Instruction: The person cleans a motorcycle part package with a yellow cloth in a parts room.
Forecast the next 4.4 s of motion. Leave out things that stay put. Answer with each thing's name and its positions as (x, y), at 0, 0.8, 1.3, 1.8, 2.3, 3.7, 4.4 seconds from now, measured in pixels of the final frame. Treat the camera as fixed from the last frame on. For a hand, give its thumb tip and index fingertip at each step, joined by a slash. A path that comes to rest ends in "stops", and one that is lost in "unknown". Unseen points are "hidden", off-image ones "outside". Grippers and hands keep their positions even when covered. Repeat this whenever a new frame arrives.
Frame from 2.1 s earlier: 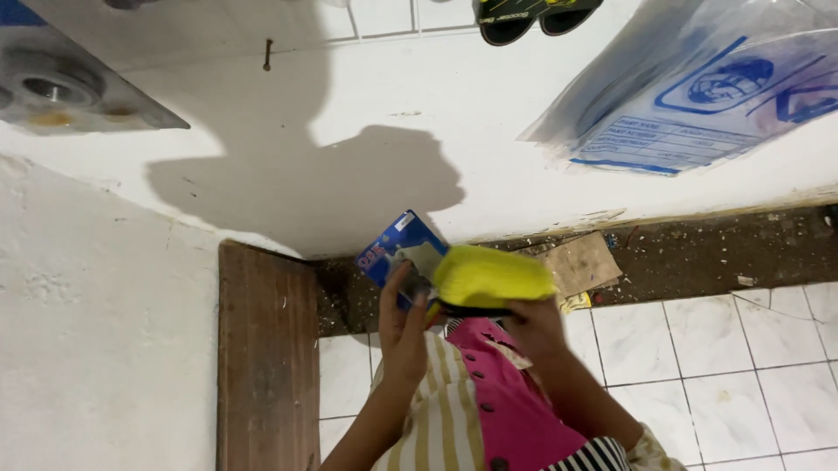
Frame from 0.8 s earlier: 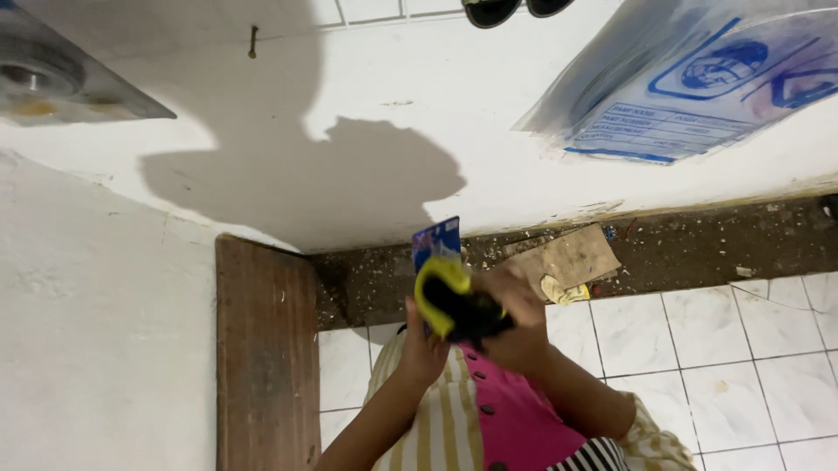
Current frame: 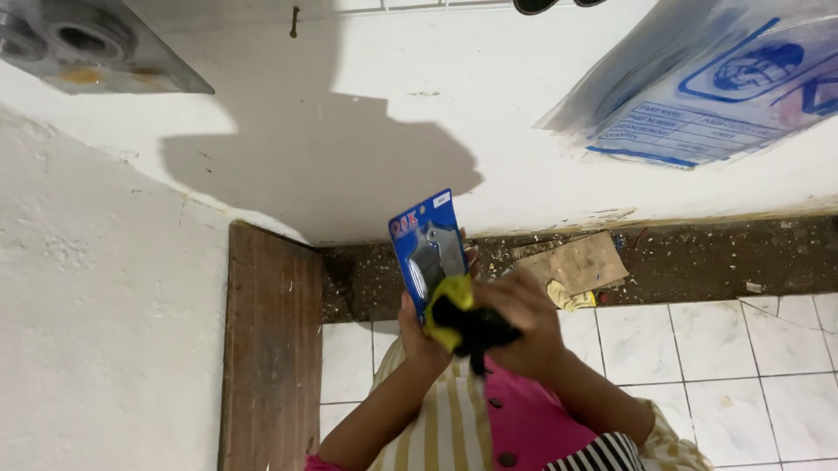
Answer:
blue brake pad package: (429, 255) (414, 257) (421, 270) (415, 269) (410, 280) (445, 265) (429, 259)
yellow and black cloth: (469, 322) (467, 333) (470, 324) (456, 371) (477, 309) (461, 339) (462, 334)
left hand: (403, 294)/(436, 239) (415, 308)/(442, 290) (405, 311)/(441, 289) (411, 311)/(428, 284) (399, 318)/(426, 288) (418, 303)/(449, 287) (412, 308)/(452, 288)
right hand: (468, 332)/(473, 292) (460, 348)/(468, 312) (460, 340)/(474, 304) (458, 367)/(460, 334) (466, 337)/(478, 298) (458, 345)/(468, 309) (456, 349)/(464, 311)

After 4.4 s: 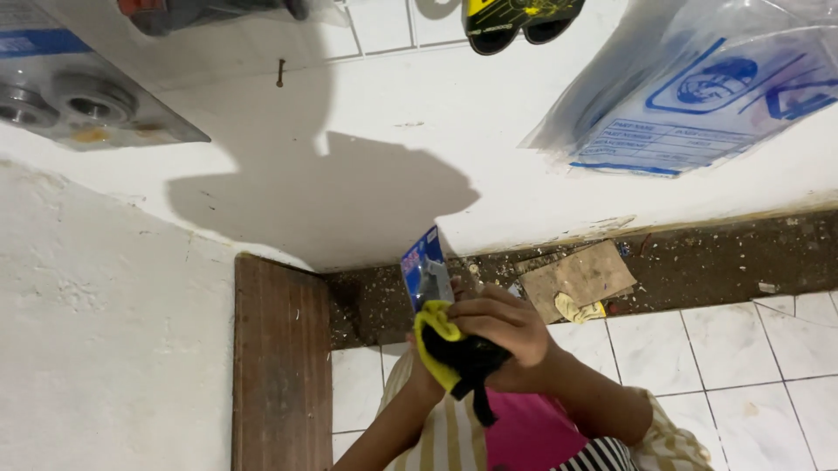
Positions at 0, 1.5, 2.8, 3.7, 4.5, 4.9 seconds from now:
blue brake pad package: (427, 277) (415, 280) (433, 295) (438, 315) (433, 312) (423, 309)
yellow and black cloth: (456, 349) (445, 353) (471, 299) (470, 305) (481, 280) (475, 296)
left hand: (413, 326)/(452, 304) (399, 343)/(459, 318) (428, 346)/(434, 290) (437, 352)/(444, 300) (418, 348)/(426, 304) (404, 335)/(418, 302)
right hand: (451, 364)/(456, 326) (437, 367)/(435, 327) (447, 332)/(462, 286) (440, 337)/(461, 291) (458, 300)/(479, 257) (465, 312)/(475, 268)

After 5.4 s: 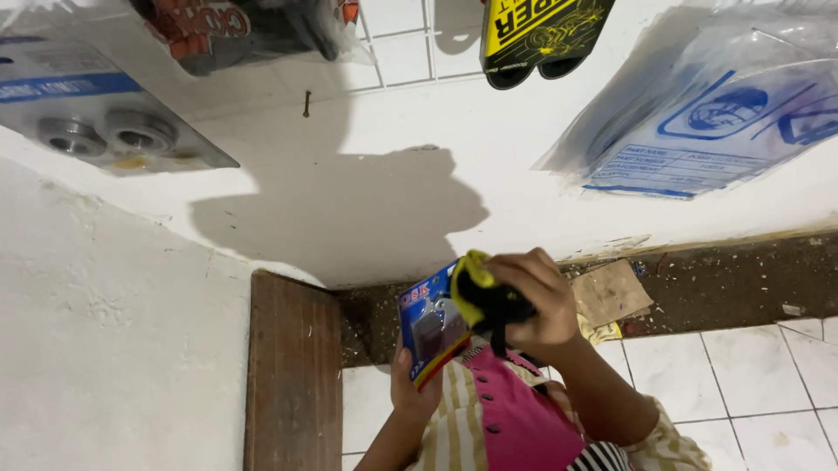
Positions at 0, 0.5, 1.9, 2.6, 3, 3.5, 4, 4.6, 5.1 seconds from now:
blue brake pad package: (436, 323) (434, 317) (442, 322) (422, 306) (425, 298) (433, 307) (427, 295) (421, 291) (429, 299)
yellow and black cloth: (488, 296) (486, 294) (492, 283) (473, 328) (471, 337) (486, 303) (459, 342) (453, 356) (464, 331)
left hand: (403, 350)/(418, 314) (416, 348)/(425, 319) (410, 345)/(431, 310) (397, 333)/(416, 305) (392, 330)/(411, 304) (401, 334)/(411, 307) (397, 333)/(415, 306) (392, 332)/(416, 304) (406, 337)/(420, 303)
right hand: (465, 317)/(482, 275) (470, 317)/(483, 270) (474, 306)/(493, 270) (461, 333)/(474, 303) (462, 341)/(474, 309) (466, 323)/(487, 285) (449, 345)/(463, 311) (454, 361)/(452, 324) (453, 355)/(467, 309)

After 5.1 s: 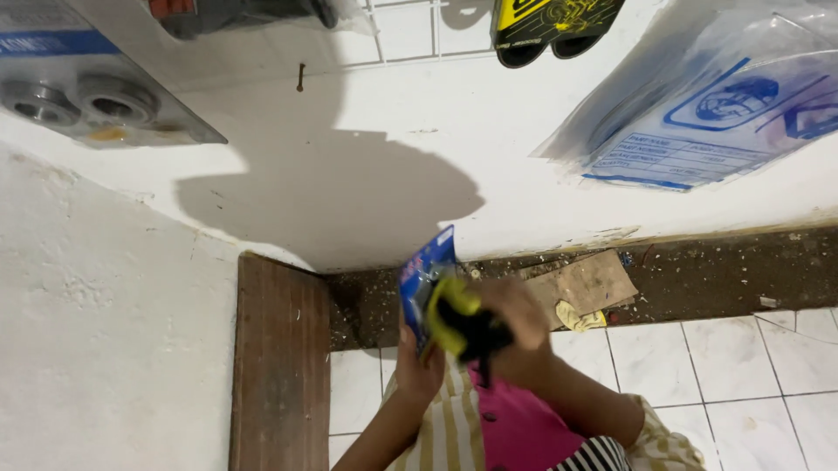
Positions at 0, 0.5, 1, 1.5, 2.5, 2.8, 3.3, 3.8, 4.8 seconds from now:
blue brake pad package: (426, 288) (445, 276) (427, 273) (425, 285) (413, 295) (402, 293) (414, 289) (446, 304) (430, 314)
yellow and black cloth: (465, 321) (468, 312) (447, 351) (492, 291) (478, 323) (491, 334) (471, 303) (484, 296) (489, 314)
left hand: (402, 326)/(417, 292) (405, 316)/(435, 282) (402, 321)/(431, 287) (400, 326)/(444, 302) (416, 348)/(450, 313) (404, 343)/(433, 307) (414, 330)/(436, 299) (472, 329)/(442, 291) (428, 361)/(430, 329)
right hand: (453, 345)/(469, 299) (447, 332)/(463, 288) (445, 347)/(444, 314) (477, 305)/(490, 271) (457, 347)/(465, 307) (482, 311)/(491, 301) (487, 377)/(482, 325) (469, 329)/(506, 249) (465, 323)/(488, 291)

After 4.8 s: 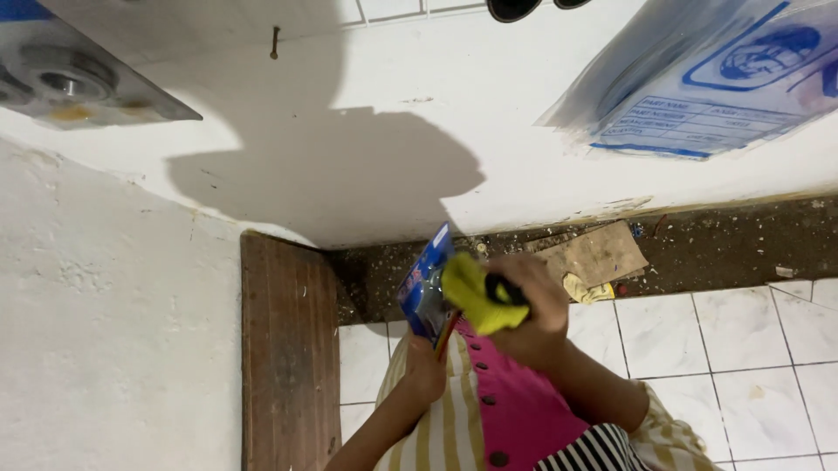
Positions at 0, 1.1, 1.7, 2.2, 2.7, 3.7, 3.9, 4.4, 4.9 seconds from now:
blue brake pad package: (429, 290) (436, 274) (442, 275) (448, 267) (452, 297) (440, 297) (443, 294) (429, 288) (440, 295)
yellow and black cloth: (484, 294) (469, 323) (465, 339) (474, 327) (485, 280) (492, 298) (493, 292) (486, 306) (497, 263)
left hand: (427, 337)/(431, 304) (426, 332)/(444, 299) (442, 321)/(440, 272) (428, 330)/(441, 274) (431, 330)/(440, 273) (419, 340)/(437, 278) (416, 341)/(431, 282) (423, 338)/(437, 296) (425, 333)/(439, 308)
right hand: (461, 303)/(484, 271) (460, 325)/(477, 287) (454, 333)/(460, 309) (465, 334)/(472, 290) (461, 311)/(480, 264) (473, 304)/(495, 271) (472, 294)/(493, 264) (465, 314)/(482, 276) (475, 279)/(493, 248)

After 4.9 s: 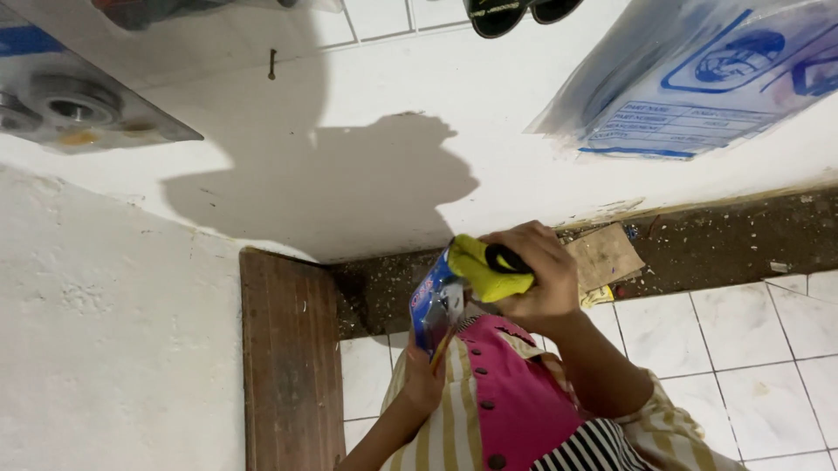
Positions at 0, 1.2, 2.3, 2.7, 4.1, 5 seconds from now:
blue brake pad package: (437, 305) (443, 304) (420, 294) (433, 301) (421, 283) (410, 276)
yellow and black cloth: (490, 268) (490, 277) (501, 284) (482, 294) (468, 311) (511, 268)
left hand: (424, 343)/(437, 318) (430, 337)/(435, 317) (418, 330)/(418, 310) (429, 337)/(430, 317) (391, 318)/(427, 294) (367, 303)/(418, 263)
right hand: (469, 284)/(485, 254) (478, 288)/(480, 251) (482, 290)/(490, 257) (466, 293)/(480, 264) (456, 323)/(459, 282) (494, 270)/(508, 234)

